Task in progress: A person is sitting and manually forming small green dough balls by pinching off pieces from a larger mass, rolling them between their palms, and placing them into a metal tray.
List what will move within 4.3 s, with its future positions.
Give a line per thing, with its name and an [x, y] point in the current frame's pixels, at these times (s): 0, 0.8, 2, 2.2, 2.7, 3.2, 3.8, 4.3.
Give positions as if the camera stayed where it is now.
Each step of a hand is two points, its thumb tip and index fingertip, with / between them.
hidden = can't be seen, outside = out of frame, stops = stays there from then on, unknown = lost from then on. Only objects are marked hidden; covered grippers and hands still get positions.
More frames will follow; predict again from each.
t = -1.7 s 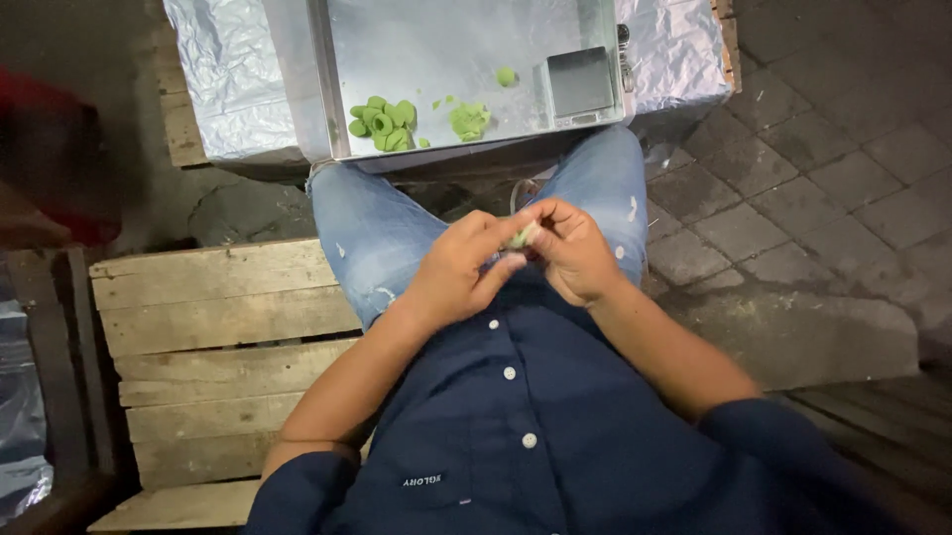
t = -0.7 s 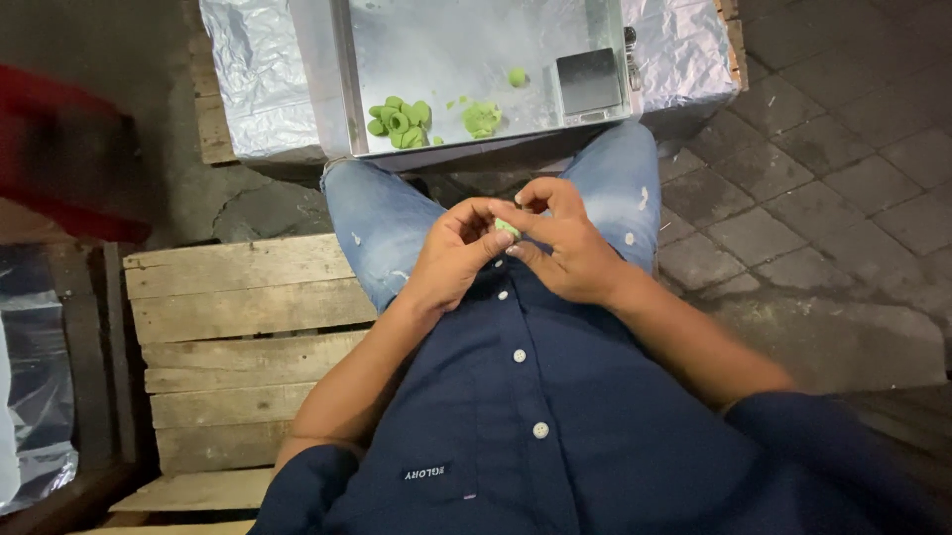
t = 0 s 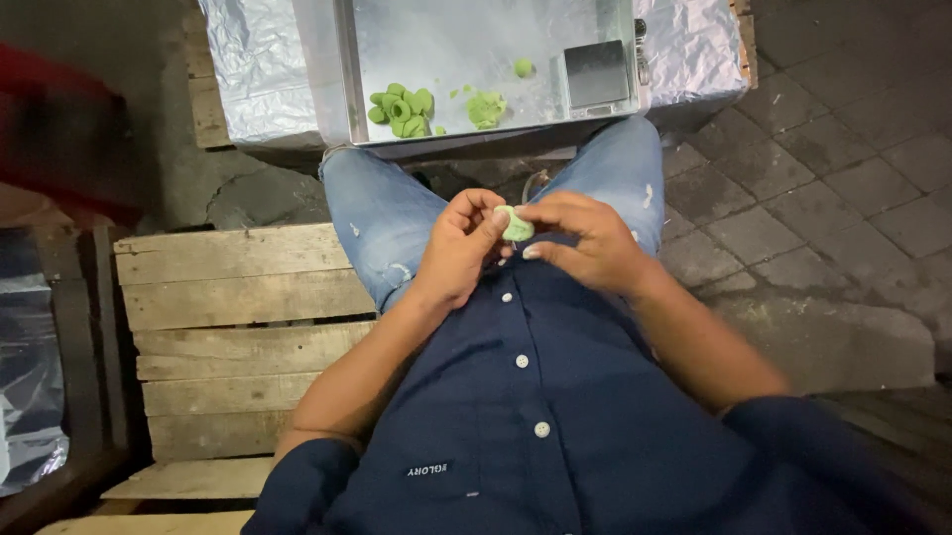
small piece of green dough: [515, 224] [518, 222] [520, 224] [516, 226] [527, 229] [534, 237] [519, 223] [526, 235]
left hand: [506, 215]/[504, 207] [518, 237]/[510, 214] [514, 229]/[508, 210] [512, 229]/[508, 214] [516, 227]/[518, 213] [525, 240]/[533, 227] [501, 219]/[507, 210] [525, 253]/[521, 223]
right hand: [526, 242]/[521, 210] [528, 216]/[547, 199] [528, 227]/[532, 210] [525, 239]/[523, 228] [530, 239]/[535, 208] [536, 236]/[542, 211] [521, 235]/[522, 200] [534, 235]/[526, 215]

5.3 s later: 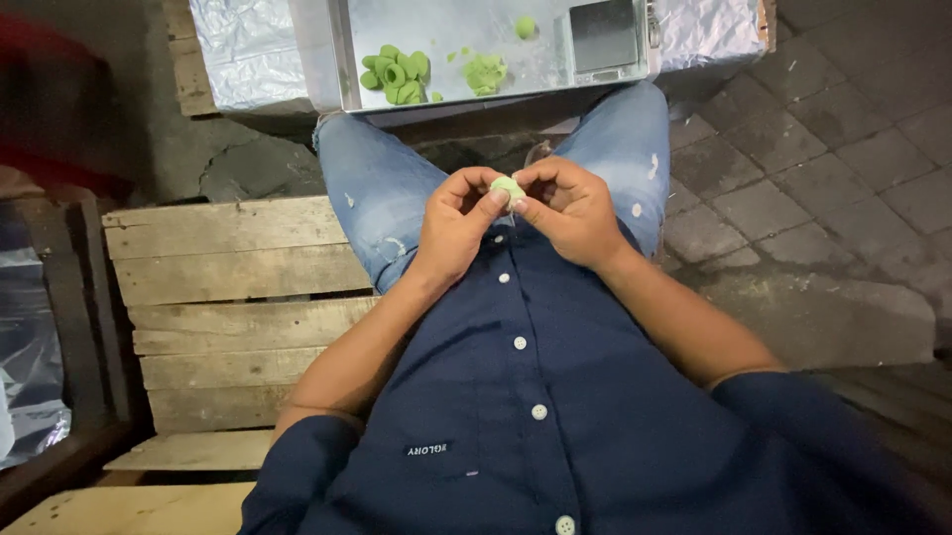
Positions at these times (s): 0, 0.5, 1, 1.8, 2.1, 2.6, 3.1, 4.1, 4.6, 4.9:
small piece of green dough: [507, 190] [518, 206] [510, 189] [512, 203] [516, 199] [520, 203] [516, 203] [511, 187] [507, 195] [502, 189]
left hand: [505, 189]/[503, 177] [508, 206]/[511, 190] [505, 192]/[509, 180] [503, 190]/[501, 179] [495, 187]/[521, 200] [506, 198]/[516, 208] [506, 198]/[514, 202] [508, 200]/[502, 174] [508, 198]/[507, 184] [497, 186]/[500, 184]
right hand: [513, 201]/[516, 173] [523, 214]/[519, 187] [528, 203]/[522, 192] [508, 212]/[504, 177] [514, 208]/[509, 176] [514, 193]/[515, 184] [512, 220]/[515, 173] [531, 199]/[530, 181] [524, 205]/[523, 189] [521, 207]/[523, 178]

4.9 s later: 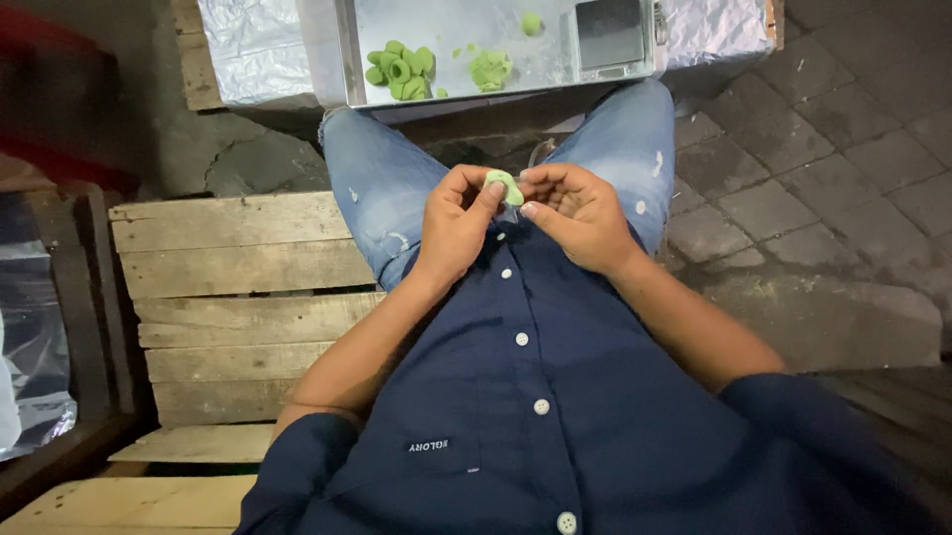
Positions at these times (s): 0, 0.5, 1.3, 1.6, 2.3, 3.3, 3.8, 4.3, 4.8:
small piece of green dough: [504, 186] [510, 203] [516, 190] [520, 203] [527, 212] [514, 203] [522, 196] [531, 216] [520, 190]
left hand: [499, 183]/[503, 181] [501, 199]/[509, 198] [522, 201]/[523, 178] [520, 214]/[516, 194] [523, 211]/[522, 197] [505, 183]/[512, 179] [522, 206]/[523, 184] [525, 218]/[531, 199] [507, 190]/[511, 175]
right hand: [523, 204]/[525, 175] [509, 215]/[513, 183] [527, 195]/[525, 182] [516, 212]/[525, 184] [527, 221]/[529, 192] [513, 221]/[516, 183] [532, 195]/[540, 186] [531, 222]/[547, 204] [518, 208]/[525, 170]

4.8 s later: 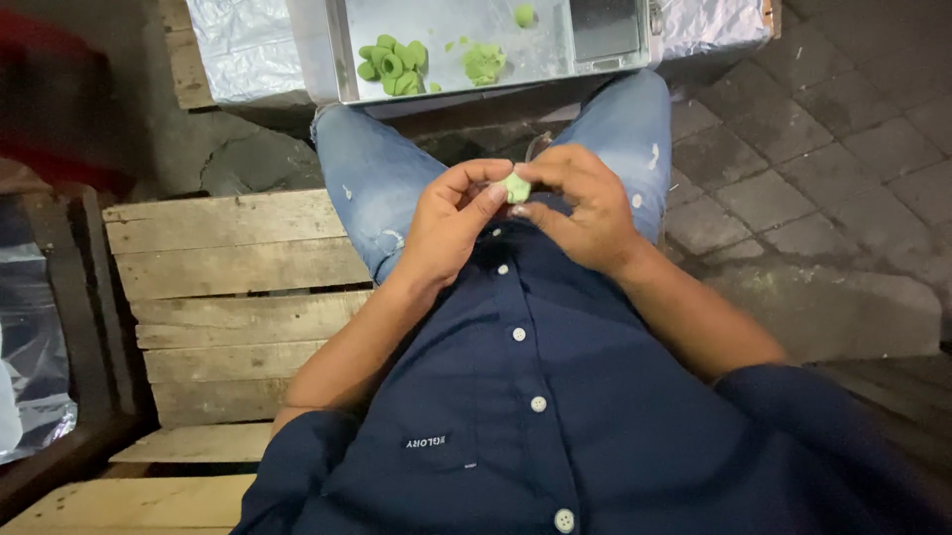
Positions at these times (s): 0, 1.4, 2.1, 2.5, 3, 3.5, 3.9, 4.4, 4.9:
small piece of green dough: [515, 187] [526, 240] [527, 195] [514, 182] [509, 176] [523, 200] [522, 215] [524, 189] [517, 190]
left hand: [502, 187]/[506, 172] [521, 244]/[523, 229] [520, 210]/[514, 188] [507, 182]/[508, 172] [500, 182]/[503, 169] [510, 191]/[512, 177] [502, 185]/[523, 196] [511, 195]/[514, 180] [510, 194]/[518, 178]
right hand: [514, 205]/[519, 166] [538, 250]/[541, 226] [537, 196]/[546, 189] [524, 199]/[525, 185] [520, 193]/[514, 191] [531, 212]/[534, 171] [525, 225]/[522, 189] [528, 208]/[534, 189] [520, 203]/[543, 185]

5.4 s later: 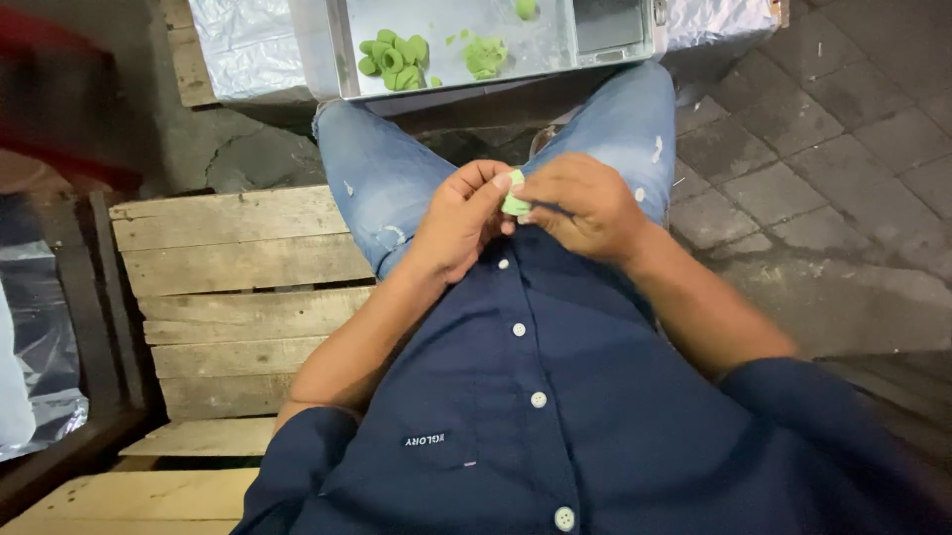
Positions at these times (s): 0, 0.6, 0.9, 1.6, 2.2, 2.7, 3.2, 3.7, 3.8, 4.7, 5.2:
small piece of green dough: [515, 195] [526, 194] [518, 202] [517, 198] [515, 199] [517, 206] [505, 187] [525, 204] [515, 203] [530, 215] [514, 196]
left hand: [505, 177]/[513, 176] [516, 209]/[530, 182] [521, 214]/[518, 184] [503, 196]/[507, 186] [505, 187]/[510, 180] [503, 194]/[517, 187] [494, 177]/[504, 170] [534, 226]/[526, 189] [527, 214]/[523, 188] [536, 230]/[523, 169] [513, 198]/[514, 171]
right hand: [518, 209]/[514, 191] [539, 183]/[542, 171] [525, 197]/[527, 183] [524, 201]/[518, 166] [518, 213]/[522, 180] [524, 198]/[527, 189] [516, 202]/[514, 176] [524, 196]/[548, 166] [523, 191]/[544, 166] [543, 191]/[546, 190] [507, 224]/[506, 186]

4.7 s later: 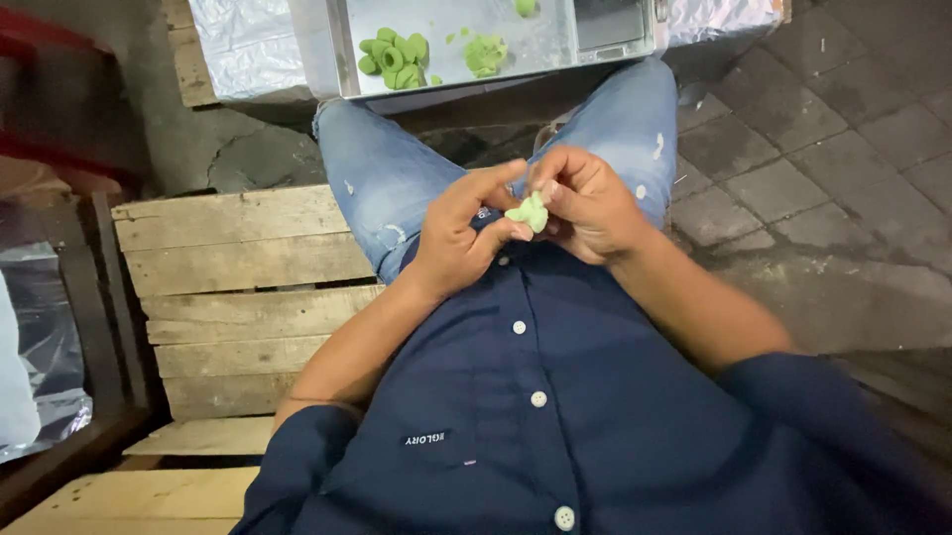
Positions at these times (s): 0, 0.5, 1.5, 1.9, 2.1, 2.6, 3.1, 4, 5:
small piece of green dough: [528, 214] [511, 195] [523, 195] [514, 181] [517, 198] [514, 194] [507, 187] [516, 201] [520, 198]
left hand: [533, 229]/[520, 168] [511, 197]/[511, 170] [520, 213]/[516, 176] [497, 181]/[503, 172] [503, 190]/[509, 180] [506, 188]/[517, 186] [496, 168]/[502, 178] [509, 207]/[518, 203] [511, 205]/[513, 196]
right hand: [540, 189]/[544, 188] [505, 223]/[504, 185] [523, 202]/[532, 191] [541, 171]/[525, 183] [532, 196]/[522, 184] [514, 204]/[514, 173] [505, 210]/[514, 158] [513, 208]/[526, 195] [515, 214]/[533, 194]

